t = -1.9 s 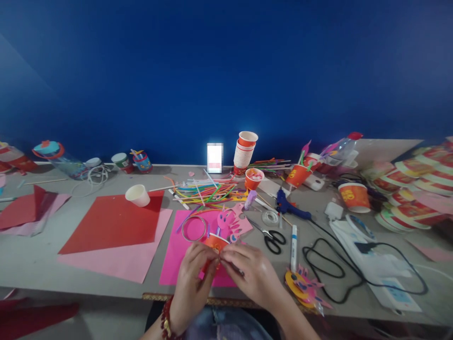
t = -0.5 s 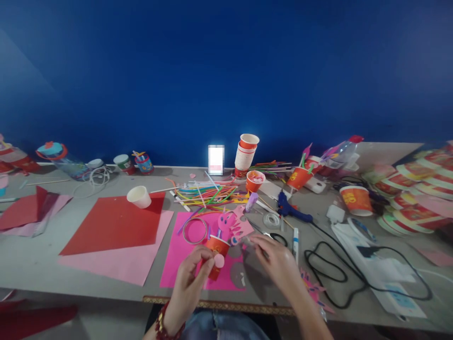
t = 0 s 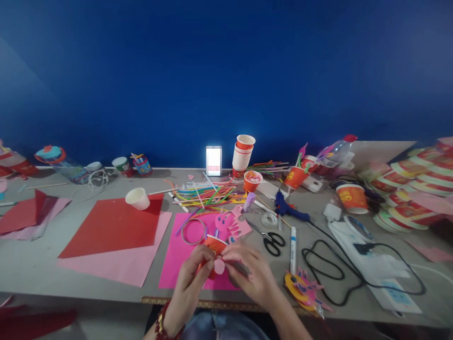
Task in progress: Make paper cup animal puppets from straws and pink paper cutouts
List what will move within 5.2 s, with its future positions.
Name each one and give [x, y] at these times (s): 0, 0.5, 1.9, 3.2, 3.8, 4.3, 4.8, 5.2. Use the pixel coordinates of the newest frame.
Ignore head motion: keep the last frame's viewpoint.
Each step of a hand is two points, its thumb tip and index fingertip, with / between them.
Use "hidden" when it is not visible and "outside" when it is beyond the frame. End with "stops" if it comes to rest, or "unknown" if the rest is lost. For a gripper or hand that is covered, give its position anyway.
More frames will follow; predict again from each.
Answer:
red paper cup with pink bunny puppet: [214, 250] [214, 250] [214, 249] [225, 266] [226, 266] [225, 263] [229, 265] [228, 267]
round pink paw cutout with blue heart: [219, 266] [222, 261] [244, 233] [219, 234] [221, 235] [217, 235] [212, 245] [212, 245]
left hand: [212, 259]/[213, 272] [212, 260]/[215, 267] [213, 255]/[205, 231] [221, 274]/[214, 239] [221, 278]/[215, 242] [217, 275]/[210, 241] [218, 279]/[213, 244] [207, 242]/[210, 239]
right hand: [229, 263]/[224, 263] [227, 264]/[226, 268] [247, 234]/[248, 241] [222, 233]/[226, 237] [220, 240]/[219, 235] [237, 238]/[232, 226] [230, 285]/[230, 242] [226, 286]/[228, 242]

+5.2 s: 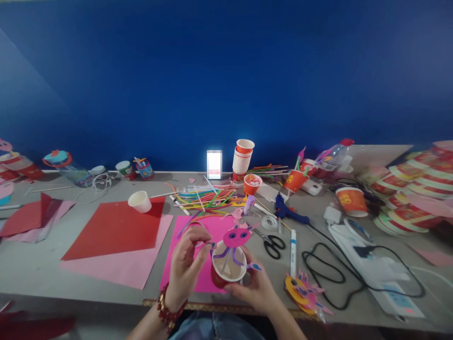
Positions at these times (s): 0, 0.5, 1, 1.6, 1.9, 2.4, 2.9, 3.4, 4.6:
red paper cup with pink bunny puppet: [228, 268] [228, 268] [227, 267] [224, 263] [223, 263] [219, 260] [218, 259] [217, 251] [210, 245]
round pink paw cutout with blue heart: [212, 246] [213, 247] [211, 248] [205, 241] [203, 241] [198, 240] [197, 239] [199, 226] [189, 223]
left hand: [207, 243]/[210, 240] [207, 242]/[207, 245] [209, 240]/[208, 242] [208, 238]/[208, 240] [207, 238]/[207, 242] [201, 237]/[203, 238] [199, 235]/[201, 239] [214, 252]/[214, 234] [205, 245]/[199, 225]
right hand: [225, 287]/[227, 245] [225, 286]/[229, 243] [223, 284]/[227, 245] [220, 280]/[222, 246] [218, 280]/[224, 242] [218, 278]/[221, 242] [215, 276]/[219, 239] [218, 260]/[217, 241] [215, 265]/[218, 233]

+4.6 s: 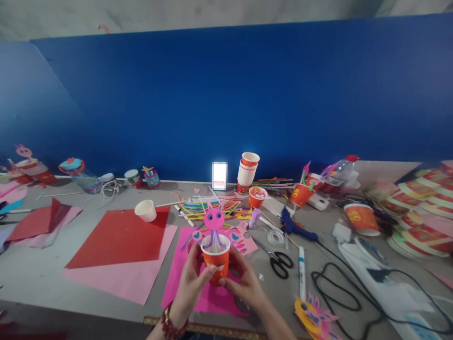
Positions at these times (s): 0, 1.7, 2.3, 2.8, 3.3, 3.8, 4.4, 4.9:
red paper cup with pink bunny puppet: [216, 260] [143, 204] [147, 191] [158, 190] stops
round pink paw cutout with blue heart: [197, 235] [122, 202] [129, 184] [144, 184] stops
large thin tape ring: [197, 246] [197, 246] [197, 246] [197, 246] [197, 246] [201, 243] [201, 225] [200, 225]
left hand: [211, 259]/[205, 238] [145, 210]/[139, 203] [154, 196]/[144, 189] [164, 198]/[154, 191] [156, 202]/[147, 195] [207, 259]/[211, 229] [211, 230]/[214, 220] [213, 270]/[223, 249]
right hand: [220, 281]/[223, 247] [223, 272]/[220, 252] [221, 272]/[217, 254] [220, 272]/[216, 254] [220, 271]/[217, 254] [223, 265]/[219, 262] [220, 270]/[217, 266] [233, 255]/[227, 252]

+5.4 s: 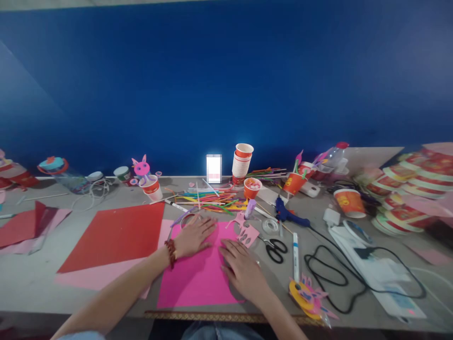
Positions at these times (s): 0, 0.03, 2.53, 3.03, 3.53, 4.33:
bright pink paper sheet: [200, 269] [200, 269] [156, 254] [222, 239] [224, 243] [292, 207]
large thin tape ring: [191, 221] [191, 219] [185, 211] stops
left hand: [212, 246]/[218, 227] [213, 240]/[217, 223] [126, 241]/[146, 232] [165, 284]/[174, 282] [207, 323]/[218, 326] outside
right hand: [224, 266]/[216, 249] [224, 266]/[216, 250] [224, 291]/[225, 241] [249, 259]/[234, 243] [243, 258]/[238, 260] [284, 240]/[289, 258]

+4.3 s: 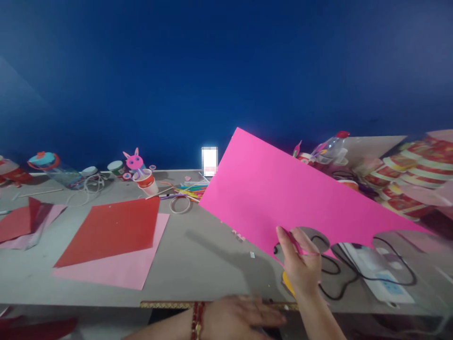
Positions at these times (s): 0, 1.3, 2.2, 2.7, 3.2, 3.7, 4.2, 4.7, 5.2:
bright pink paper sheet: [287, 198] [218, 233] [199, 263] [199, 262] [199, 262] [196, 265] [197, 264] [196, 263] [190, 267]
right hand: [278, 232]/[283, 249] [239, 253]/[245, 265] [229, 261]/[232, 253] [246, 237]/[242, 228] [236, 247]/[228, 238] [228, 256]/[221, 243] [229, 257]/[221, 248] [235, 252]/[226, 244] [267, 221]/[264, 221]

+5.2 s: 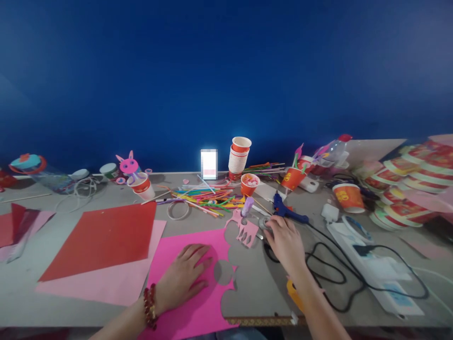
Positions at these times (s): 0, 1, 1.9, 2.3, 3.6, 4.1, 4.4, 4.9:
bright pink paper sheet: [190, 280] [187, 290] stops
small white tape roll: [265, 223] [220, 252] stops
black and white pen: hidden hidden hidden hidden hidden hidden [216, 175] [236, 242]
left hand: [207, 280]/[217, 260] [222, 261]/[221, 242] [222, 261]/[220, 240] [221, 264]/[217, 237] [224, 201]/[224, 196] [226, 199]/[227, 192] [212, 184]/[217, 182] [221, 246]/[224, 233]
right hand: [270, 229]/[267, 228] [230, 260]/[226, 235] [237, 265]/[228, 235] [234, 265]/[225, 240] [237, 254]/[232, 255] [238, 253]/[232, 256] [239, 254]/[233, 255] [238, 235]/[229, 236]

